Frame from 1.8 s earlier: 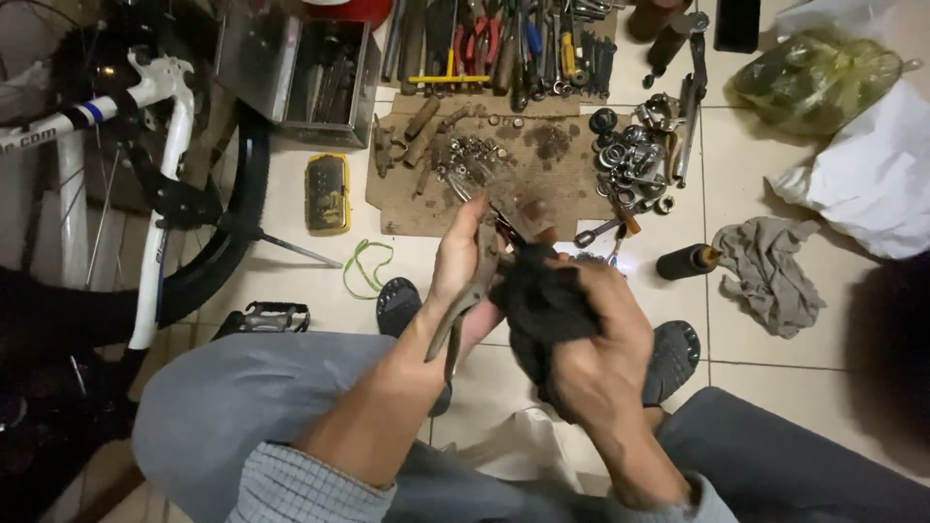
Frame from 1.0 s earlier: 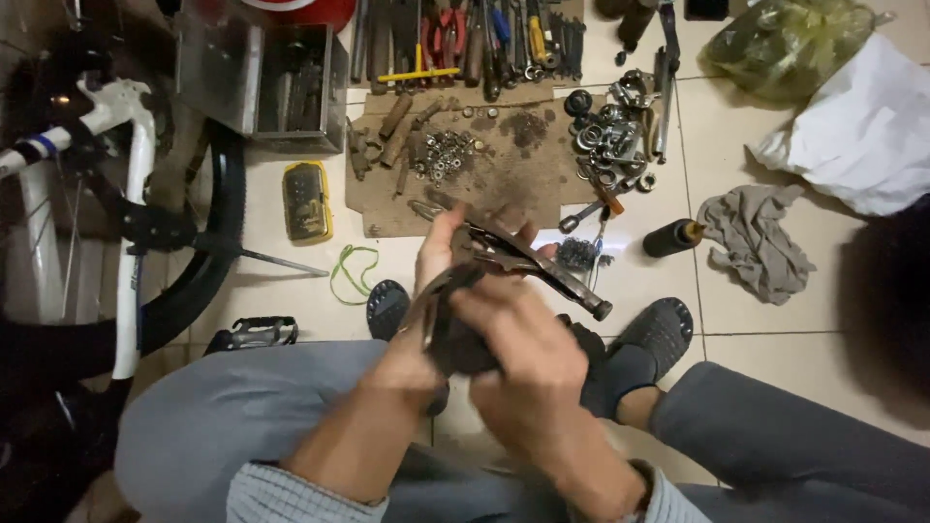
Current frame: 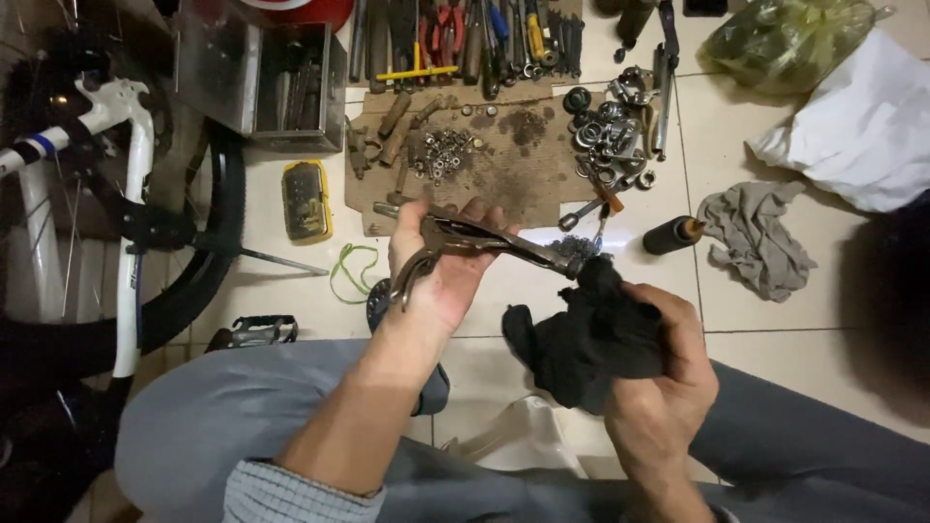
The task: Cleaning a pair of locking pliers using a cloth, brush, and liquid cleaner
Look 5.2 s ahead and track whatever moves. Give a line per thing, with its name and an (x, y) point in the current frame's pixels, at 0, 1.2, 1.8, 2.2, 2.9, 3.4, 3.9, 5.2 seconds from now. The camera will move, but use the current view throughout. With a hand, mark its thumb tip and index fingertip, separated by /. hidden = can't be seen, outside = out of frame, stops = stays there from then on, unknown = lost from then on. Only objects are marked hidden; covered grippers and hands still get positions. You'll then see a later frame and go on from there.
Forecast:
metal locking pliers: (453, 237) (460, 201) (435, 193) (447, 185) (440, 204) (472, 224) (476, 233) (524, 256)
small black cloth: (599, 337) (502, 289) (564, 321) (559, 314) (543, 324) (624, 233) (617, 229) (502, 329)
left hand: (424, 198)/(449, 201) (437, 201)/(459, 230) (414, 182)/(456, 131) (430, 183)/(478, 131) (421, 202)/(505, 156) (464, 219)/(530, 182) (470, 220)/(525, 179) (536, 284)/(511, 207)
right hand: (621, 354)/(626, 297) (520, 309)/(517, 242) (570, 342)/(565, 272) (551, 316)/(548, 260) (568, 365)/(528, 291) (630, 245)/(630, 173) (641, 262)/(644, 168) (606, 297)/(633, 295)

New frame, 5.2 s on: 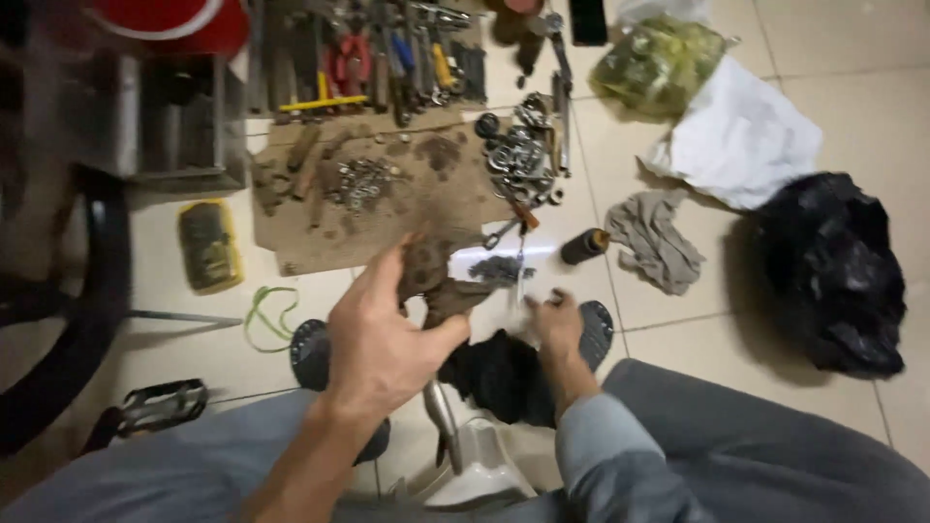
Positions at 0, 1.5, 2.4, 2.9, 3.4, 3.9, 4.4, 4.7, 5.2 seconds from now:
metal locking pliers: (439, 283) (428, 254) (438, 254) (428, 246) (435, 249) (440, 248) (456, 279) (455, 280) (446, 272)
left hand: (454, 310)/(420, 235) (430, 293)/(426, 265) (455, 287)/(458, 279) (435, 279)/(440, 261) (456, 281)/(467, 257) (435, 279)/(435, 234) (437, 278)/(462, 271) (450, 260)/(435, 259) (479, 288)/(469, 279)
right hand: (529, 301)/(553, 295) (485, 341)/(466, 328) (474, 325)/(459, 298) (493, 324)/(480, 304) (474, 325)/(471, 291) (506, 339)/(496, 318) (541, 316)/(524, 292) (461, 327)/(483, 283) (491, 331)/(483, 293)

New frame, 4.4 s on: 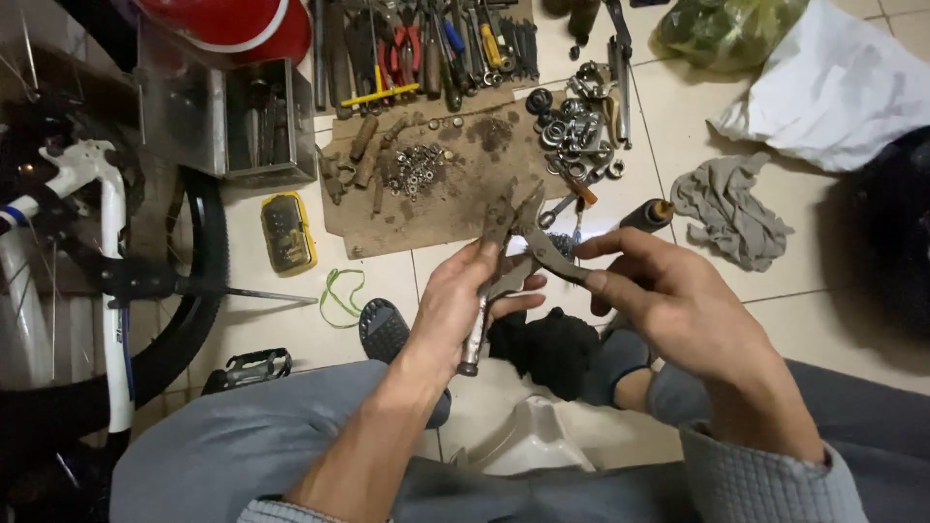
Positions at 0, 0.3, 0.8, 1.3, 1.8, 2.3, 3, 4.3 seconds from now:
metal locking pliers: (509, 250) (508, 250) (498, 243) (477, 221) (425, 218) (451, 207) (446, 186) (429, 230)
large black cloth: (561, 353) (561, 353) (561, 353) (561, 353) (552, 358) (547, 265) (537, 209) (480, 299)
left hand: (490, 250)/(516, 244) (501, 229)/(489, 233) (531, 258)/(522, 250) (507, 250)/(480, 232) (464, 254)/(437, 246) (484, 264)/(466, 234) (485, 258)/(467, 224) (469, 224)/(471, 221)
right hand: (595, 285)/(578, 262) (512, 295)/(536, 254) (542, 300)/(535, 262) (576, 287)/(581, 252) (563, 363)/(563, 340) (534, 252)/(562, 184) (558, 165)/(557, 177) (514, 348)/(504, 313)

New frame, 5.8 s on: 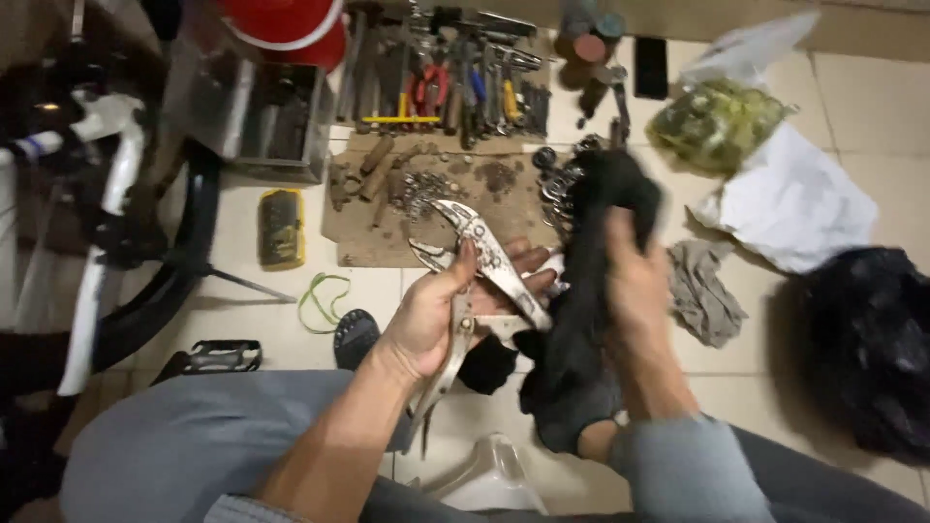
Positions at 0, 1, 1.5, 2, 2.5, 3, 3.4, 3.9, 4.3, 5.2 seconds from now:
metal locking pliers: (477, 261) (448, 238) (457, 235) (454, 230) (442, 228) (401, 213) (417, 216) (451, 239) (449, 238) (467, 239)
large black cloth: (589, 276) (523, 347) (552, 316) (560, 305) (579, 335) (501, 385) (520, 353) (538, 373) (649, 320) (616, 298)
left hand: (463, 236)/(522, 242) (421, 208)/(472, 185) (426, 200)/(488, 191) (436, 204)/(499, 189) (413, 198)/(465, 177) (356, 187)/(392, 156) (380, 195)/(415, 164) (482, 239)/(466, 183) (464, 232)/(468, 244) (508, 237)/(485, 258)
right hand: (605, 209)/(614, 225) (554, 362)/(549, 318) (563, 307)/(564, 259) (554, 328)/(575, 270) (657, 311)/(620, 307) (547, 420)/(535, 374) (533, 340)/(544, 314) (563, 369)/(560, 306) (668, 333)/(675, 265) (634, 283)/(613, 243)

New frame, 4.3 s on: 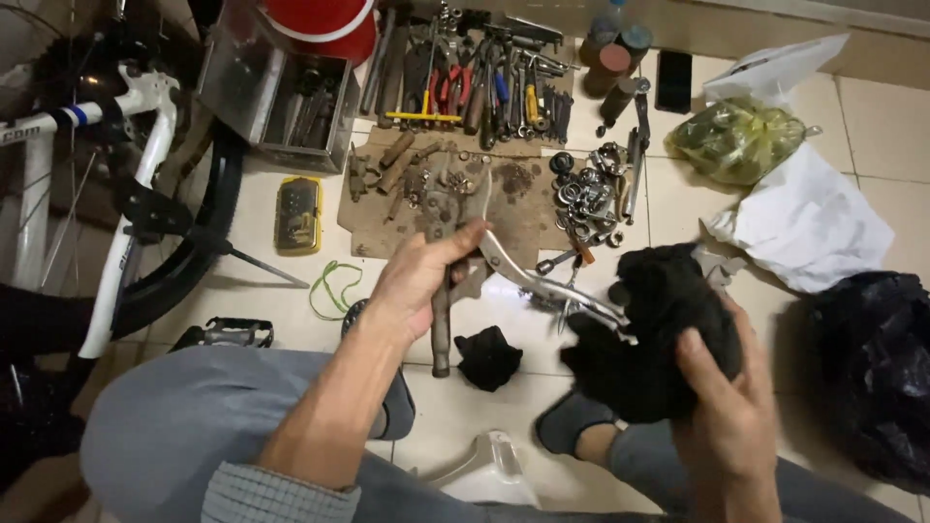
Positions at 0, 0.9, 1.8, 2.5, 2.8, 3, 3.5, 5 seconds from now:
metal locking pliers: (462, 240) (481, 242) (526, 268) (508, 259) (499, 249) (500, 246) (470, 238) (482, 232)
large black cloth: (654, 334) (625, 309) (592, 325) (567, 304) (548, 350) (558, 357) (507, 336) (520, 337)
left hand: (478, 235)/(480, 247) (522, 243)/(497, 262) (563, 309)/(551, 299) (536, 295)/(514, 294) (526, 286)/(524, 270) (529, 275)/(521, 271) (492, 217)/(500, 248) (498, 222)/(512, 224)
right hand: (673, 347)/(682, 282) (645, 296)/(625, 256) (620, 255)/(656, 230) (617, 281)/(583, 293) (540, 369)/(542, 319) (553, 357)/(552, 325) (469, 377)/(524, 293) (527, 318)/(537, 291)

